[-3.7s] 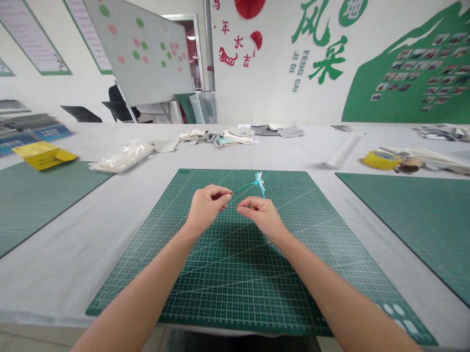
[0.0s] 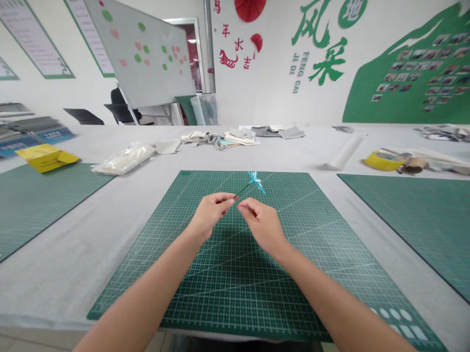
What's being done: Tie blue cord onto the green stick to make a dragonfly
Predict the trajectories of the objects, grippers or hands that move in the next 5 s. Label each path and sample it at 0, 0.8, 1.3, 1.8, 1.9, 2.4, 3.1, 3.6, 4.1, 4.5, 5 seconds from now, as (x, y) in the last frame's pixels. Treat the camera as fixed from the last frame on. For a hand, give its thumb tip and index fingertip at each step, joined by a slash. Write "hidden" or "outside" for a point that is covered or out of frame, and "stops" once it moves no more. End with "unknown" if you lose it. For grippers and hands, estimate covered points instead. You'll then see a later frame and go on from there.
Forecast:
green stick with blue cord dragonfly: (248, 185) (245, 205) (265, 228) (268, 209) (262, 197) (247, 189) (253, 209) (269, 225) (255, 190) (247, 187) (249, 208)
left hand: (237, 201)/(238, 199) (230, 201)/(236, 203) (241, 214)/(247, 220) (241, 206)/(244, 209) (236, 201)/(239, 202) (225, 194)/(229, 195) (231, 202)/(237, 204) (244, 213)/(250, 217) (232, 197)/(234, 198) (225, 194)/(228, 195) (232, 203)/(236, 205)
right hand: (242, 207)/(239, 214) (253, 202)/(249, 204) (259, 200)/(259, 202) (249, 206)/(251, 208) (246, 209)/(247, 210) (236, 217)/(236, 222) (259, 198)/(254, 200) (258, 200)/(259, 202) (245, 210)/(247, 214) (240, 218)/(237, 224) (253, 206)/(247, 207)

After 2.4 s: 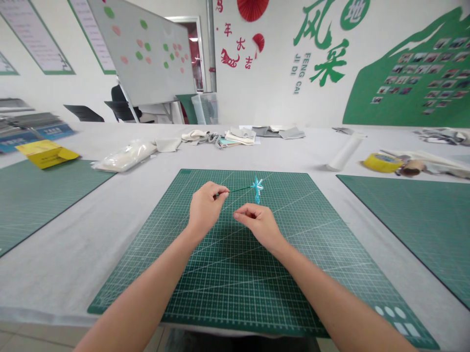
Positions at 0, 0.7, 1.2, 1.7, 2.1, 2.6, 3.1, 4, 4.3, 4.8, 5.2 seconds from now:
green stick with blue cord dragonfly: (248, 188) (252, 207) (268, 223) (255, 189) (248, 185) (249, 207) (268, 220) (248, 190) (249, 195) (253, 209) (270, 225)
left hand: (226, 193)/(229, 194) (231, 200)/(237, 202) (244, 211)/(249, 215) (232, 195)/(234, 196) (225, 192)/(228, 193) (232, 201)/(236, 203) (243, 208)/(248, 212) (226, 193)/(230, 194) (229, 195)/(232, 195) (233, 202)/(238, 203) (244, 211)/(249, 215)
right hand: (235, 215)/(236, 220) (258, 196)/(254, 199) (258, 198)/(258, 200) (245, 208)/(247, 213) (240, 216)/(237, 222) (253, 205)/(246, 205) (262, 195)/(262, 197) (240, 217)/(234, 221) (245, 214)/(238, 214) (261, 196)/(255, 198) (261, 196)/(261, 199)

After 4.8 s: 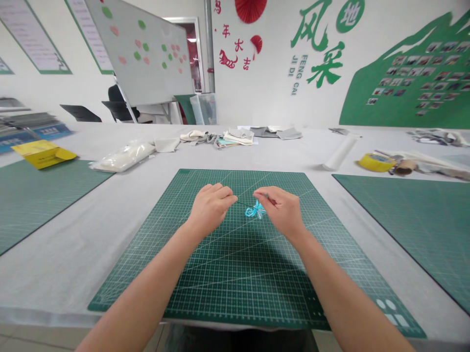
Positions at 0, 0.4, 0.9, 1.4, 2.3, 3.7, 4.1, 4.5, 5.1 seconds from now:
green stick with blue cord dragonfly: (250, 207) (266, 221) (252, 188) (247, 190) (260, 219) (253, 196) (257, 213) (267, 204) (244, 182)
left hand: (231, 200)/(236, 202) (242, 209)/(246, 212) (229, 194)/(232, 195) (225, 193)/(229, 194) (240, 208)/(244, 211) (231, 197)/(235, 197) (238, 205)/(242, 208) (240, 204)/(243, 206) (224, 191)/(226, 191)
right hand: (258, 194)/(253, 196) (258, 195)/(258, 197) (239, 210)/(239, 214) (237, 214)/(232, 217) (260, 193)/(259, 195) (249, 204)/(242, 206) (262, 192)/(258, 193) (255, 198)/(255, 200) (242, 213)/(240, 219)

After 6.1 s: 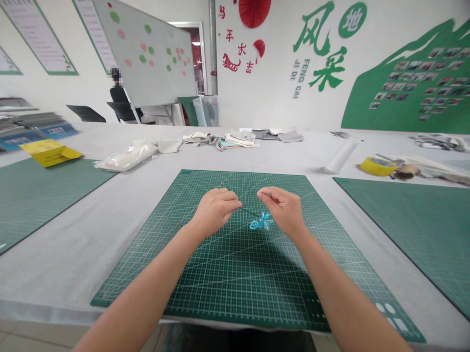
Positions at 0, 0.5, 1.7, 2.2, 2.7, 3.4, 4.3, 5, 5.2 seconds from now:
green stick with blue cord dragonfly: (256, 215) (266, 205) (249, 207) (266, 218) (250, 181) (247, 190) (268, 220) (245, 175) (241, 173)
left hand: (238, 207)/(241, 210) (240, 203)/(242, 205) (233, 202)/(236, 205) (242, 207)/(246, 211) (231, 193)/(231, 192) (225, 193)/(229, 194) (243, 209)/(247, 213) (230, 192)/(231, 188) (230, 192)/(230, 189)
right hand: (261, 194)/(257, 197) (253, 201)/(253, 203) (253, 202)/(247, 204) (261, 193)/(261, 194) (249, 203)/(248, 208) (239, 217)/(232, 220) (261, 193)/(261, 195) (246, 204)/(245, 208) (247, 203)/(243, 207)

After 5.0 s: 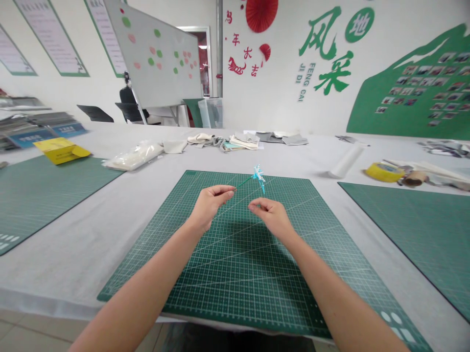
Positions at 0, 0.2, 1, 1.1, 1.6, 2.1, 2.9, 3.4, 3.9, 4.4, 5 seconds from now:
green stick with blue cord dragonfly: (250, 177) (247, 175) (258, 190) (256, 190) (257, 192) (256, 201) (273, 209) (236, 169) (222, 162) (242, 174) (261, 189)
left hand: (235, 193)/(236, 190) (235, 194)/(235, 191) (246, 203)/(246, 201) (244, 203)/(245, 201) (241, 204)/(243, 202) (235, 201)/(240, 202) (247, 208)/(251, 208) (229, 190)/(228, 186) (217, 184)/(216, 179) (231, 192)/(231, 189) (245, 203)/(248, 199)
right hand: (250, 206)/(249, 210) (251, 205)/(247, 209) (245, 207)/(242, 200) (246, 207)/(242, 207) (248, 211)/(243, 216) (253, 209)/(248, 211) (260, 202)/(259, 204) (273, 196)/(273, 199) unknown

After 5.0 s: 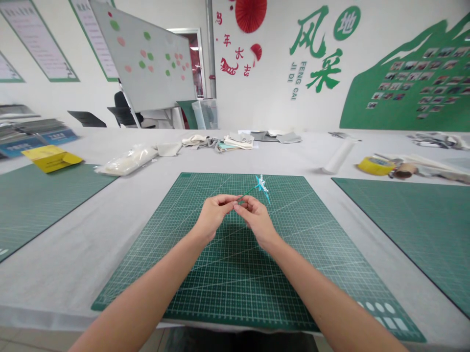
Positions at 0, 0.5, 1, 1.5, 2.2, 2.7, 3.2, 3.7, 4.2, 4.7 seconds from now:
green stick with blue cord dragonfly: (253, 189) (257, 192) (256, 191) (257, 189) (253, 188) (253, 188) (252, 188) (252, 187) (250, 187) (243, 189)
left hand: (239, 203)/(241, 199) (241, 204)/(243, 202) (242, 204)/(242, 209) (241, 206)/(243, 211) (238, 204)/(240, 208) (238, 202)/(241, 205) (240, 202)/(241, 204) (240, 205)/(240, 205) (237, 201)/(239, 201) (225, 196)/(229, 195)
right hand: (235, 205)/(235, 201) (243, 200)/(245, 203) (245, 201)/(246, 205) (245, 199)/(246, 201) (245, 201)/(244, 205) (245, 202)/(243, 206) (245, 201)/(244, 206) (246, 201)/(245, 204) (244, 202)/(243, 206) (241, 207)/(239, 210)

